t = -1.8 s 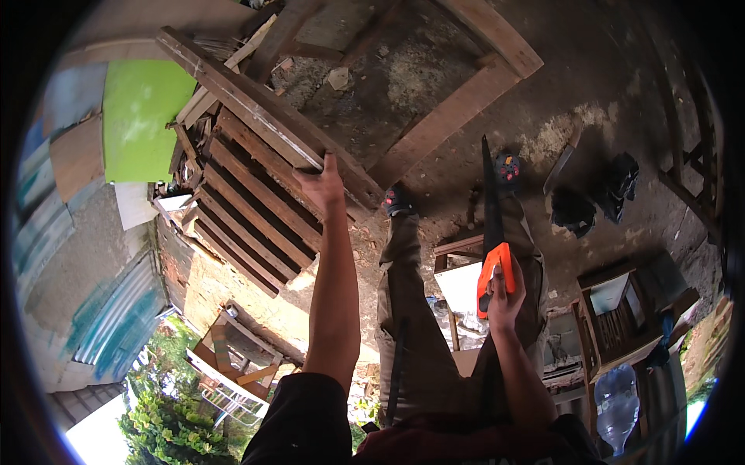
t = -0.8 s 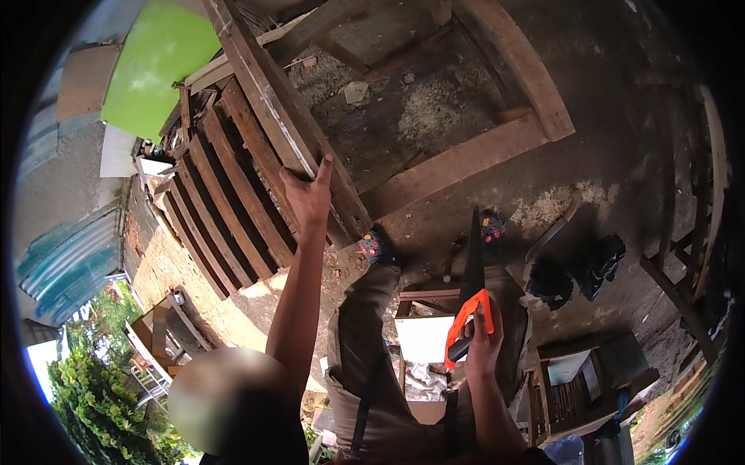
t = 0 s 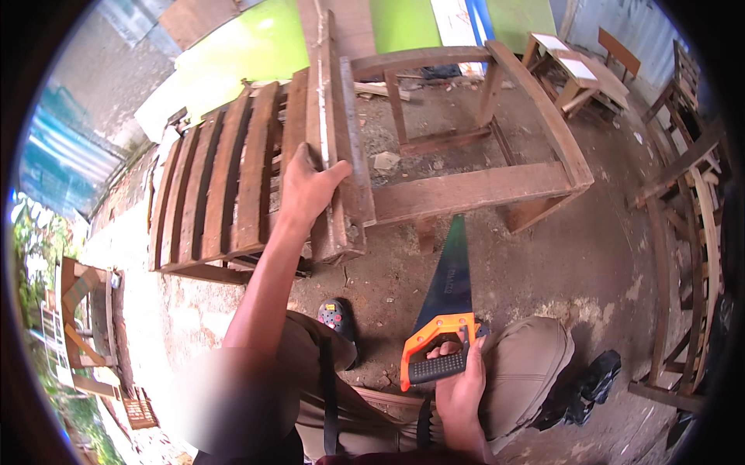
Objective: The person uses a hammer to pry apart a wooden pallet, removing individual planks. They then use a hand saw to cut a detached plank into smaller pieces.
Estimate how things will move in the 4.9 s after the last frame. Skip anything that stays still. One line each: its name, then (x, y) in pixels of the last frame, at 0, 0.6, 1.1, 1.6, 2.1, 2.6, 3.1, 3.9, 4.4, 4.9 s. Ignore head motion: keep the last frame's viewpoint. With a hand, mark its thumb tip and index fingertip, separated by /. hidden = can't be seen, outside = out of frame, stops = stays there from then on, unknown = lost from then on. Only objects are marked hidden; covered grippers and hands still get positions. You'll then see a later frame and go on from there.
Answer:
hand saw with orange handle: (448, 300) (438, 327) (400, 356) (383, 358) (408, 372) (559, 412) (614, 314) (542, 149) (584, 152) (564, 193)
long brown wooden beam: (334, 145) (328, 245) (338, 280) (340, 279) (318, 255) (283, 220) (382, 234) (360, 208) (388, 196) (409, 175)
left hand: (340, 163)/(319, 150) (354, 320)/(320, 277) (336, 357)/(339, 332) (335, 232)/(337, 230) (312, 258)/(330, 227) (400, 255)/(379, 216) (446, 227)/(432, 214) (401, 210)/(377, 180) (377, 212)/(342, 168) (400, 195)/(366, 149)
right hand: (486, 340)/(460, 331) (440, 336)/(444, 316) (380, 353)/(386, 341) (352, 366)/(365, 339) (371, 391)/(397, 353) (511, 420)/(541, 402) (539, 340)/(565, 328) (502, 217)/(511, 195) (554, 186)/(563, 172) (555, 243)/(587, 195)

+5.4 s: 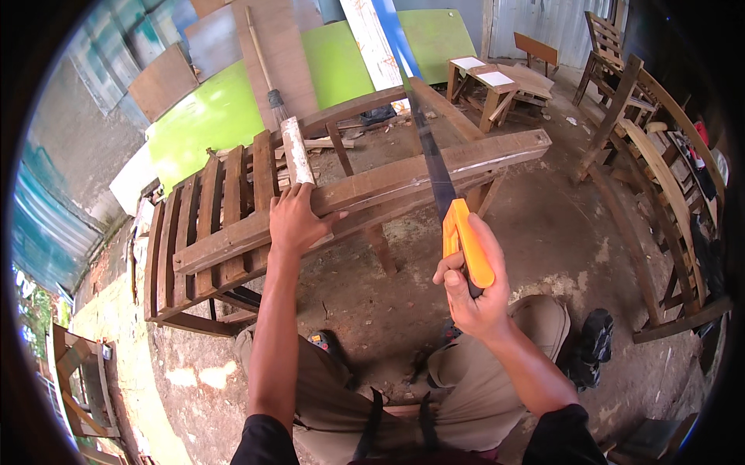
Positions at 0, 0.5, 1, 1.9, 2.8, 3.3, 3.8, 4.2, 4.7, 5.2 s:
hand saw with orange handle: (445, 195) (410, 220) (368, 241) (373, 249) (372, 240) (377, 264) (379, 263) (351, 193) (391, 287) (372, 224)
long brown wooden beam: (367, 191) (346, 199) (343, 197) (355, 202) (350, 200) (344, 201) (350, 201) (344, 198) stops
left hand: (346, 216)/(314, 190) (345, 187)/(324, 192) (354, 186)/(330, 195) (350, 194)/(331, 196) (353, 190)/(330, 193) (351, 191)/(327, 192) (350, 191)/(328, 193) (326, 180)/(323, 191) stops
right hand: (446, 274)/(469, 215) (439, 269)/(429, 259) (376, 303)/(395, 283) (375, 312)/(390, 291) (378, 292)/(389, 274) (383, 311)/(398, 294) (385, 309)/(397, 294) (355, 236)/(370, 227) (400, 358)/(413, 350) (382, 268)/(389, 267)

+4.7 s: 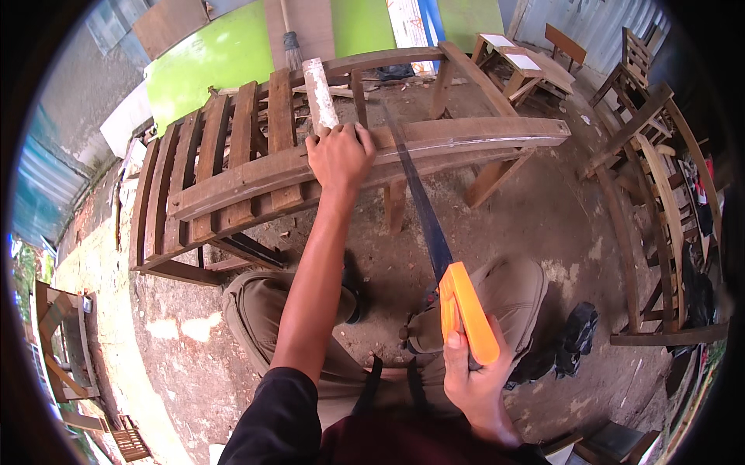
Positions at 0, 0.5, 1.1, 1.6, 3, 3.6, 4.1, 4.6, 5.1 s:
hand saw with orange handle: (438, 246) (421, 177) (416, 177) (397, 103) (437, 250) (443, 239) (436, 215) (406, 157) (403, 102)
right hand: (441, 323)/(452, 315) (429, 225)/(430, 225) (415, 228)/(423, 226) (391, 127)/(400, 135) (432, 318)/(444, 304) (452, 313)/(450, 316) (438, 289)/(435, 285) (413, 214)/(419, 220) (399, 145)/(408, 158)

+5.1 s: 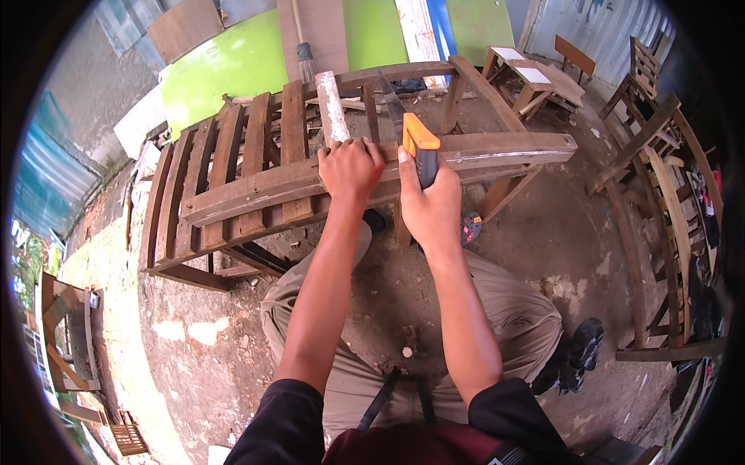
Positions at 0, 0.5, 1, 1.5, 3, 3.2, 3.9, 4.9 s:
hand saw with orange handle: (407, 122) (424, 192) (428, 270) (430, 267) (419, 190) (400, 177) (512, 266) (455, 270)
long brown wooden beam: (382, 164) (372, 167) (374, 170) (380, 168) (378, 167) (376, 169) (377, 168) (364, 157)
left hand: (366, 143)/(361, 154) (362, 144)/(358, 156) (367, 146)/(363, 156) (367, 146)/(360, 154) (364, 140)/(359, 157) (367, 140)/(361, 156) (396, 175)/(360, 156) (378, 167)/(340, 143)
right hand: (403, 165)/(412, 178) (436, 254)/(434, 264) (428, 344)/(432, 342) (428, 337)/(429, 338) (421, 256)/(420, 270) (394, 238)/(402, 241) (486, 339)/(484, 349) (441, 351)/(445, 354)

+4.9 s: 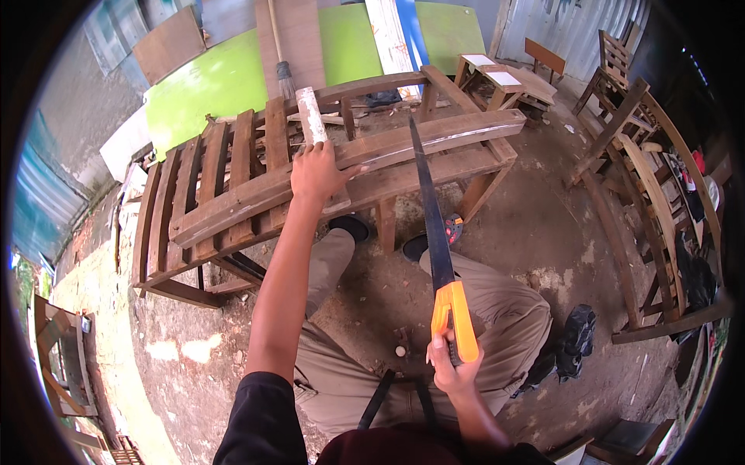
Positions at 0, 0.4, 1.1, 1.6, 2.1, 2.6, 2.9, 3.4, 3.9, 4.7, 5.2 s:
hand saw with orange handle: (441, 258) (413, 236) (388, 171) (415, 246) (418, 257) (388, 191) (400, 210) (417, 263) (393, 224) (420, 262) (414, 268)
left hand: (362, 170)/(326, 150) (369, 169)/(335, 157) (343, 142)/(336, 160) (342, 142)/(335, 161) (345, 143)/(334, 159) (340, 143)/(330, 161) stops
right hand: (435, 338)/(439, 340) (414, 310)/(418, 330) (396, 214)/(406, 235) (422, 311)/(421, 320) (420, 324)/(421, 322) (389, 248)/(393, 267) (413, 272)/(412, 273) (416, 319)/(413, 319) (392, 282)/(396, 295) (424, 321)/(424, 335) (411, 332)/(411, 333)

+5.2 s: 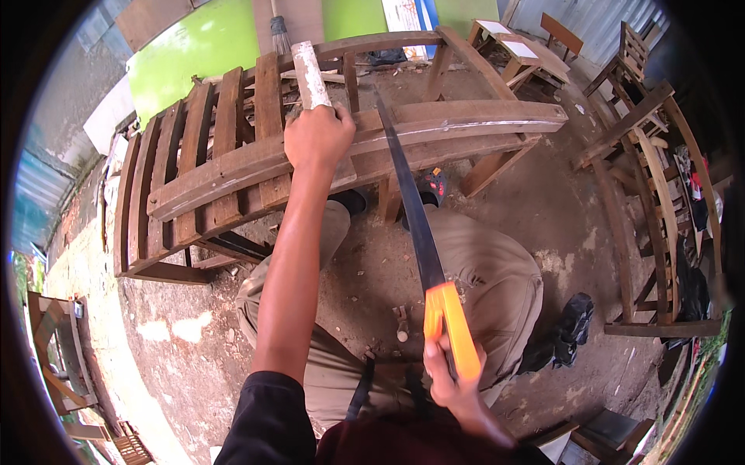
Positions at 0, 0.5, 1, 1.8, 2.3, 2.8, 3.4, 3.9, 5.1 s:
hand saw with orange handle: (428, 262) (395, 184) (398, 129) (395, 117) (407, 119) (421, 179) (414, 139) (433, 200) (428, 188)
left hand: (336, 107)/(323, 126) (330, 108)/(319, 127) (339, 108)/(329, 126) (351, 108)/(331, 130) (350, 107)/(335, 125) (349, 110)/(335, 123) (348, 107)/(333, 122) (350, 109)/(337, 130) (349, 111)/(338, 130)
right hand: (423, 336)/(423, 336) (399, 255)/(407, 270) (389, 188)/(390, 208) (404, 158)/(424, 124) (426, 147)/(441, 137) (432, 226)/(452, 213) (426, 185)/(441, 190) (454, 240)/(459, 231) (457, 236)/(455, 229)

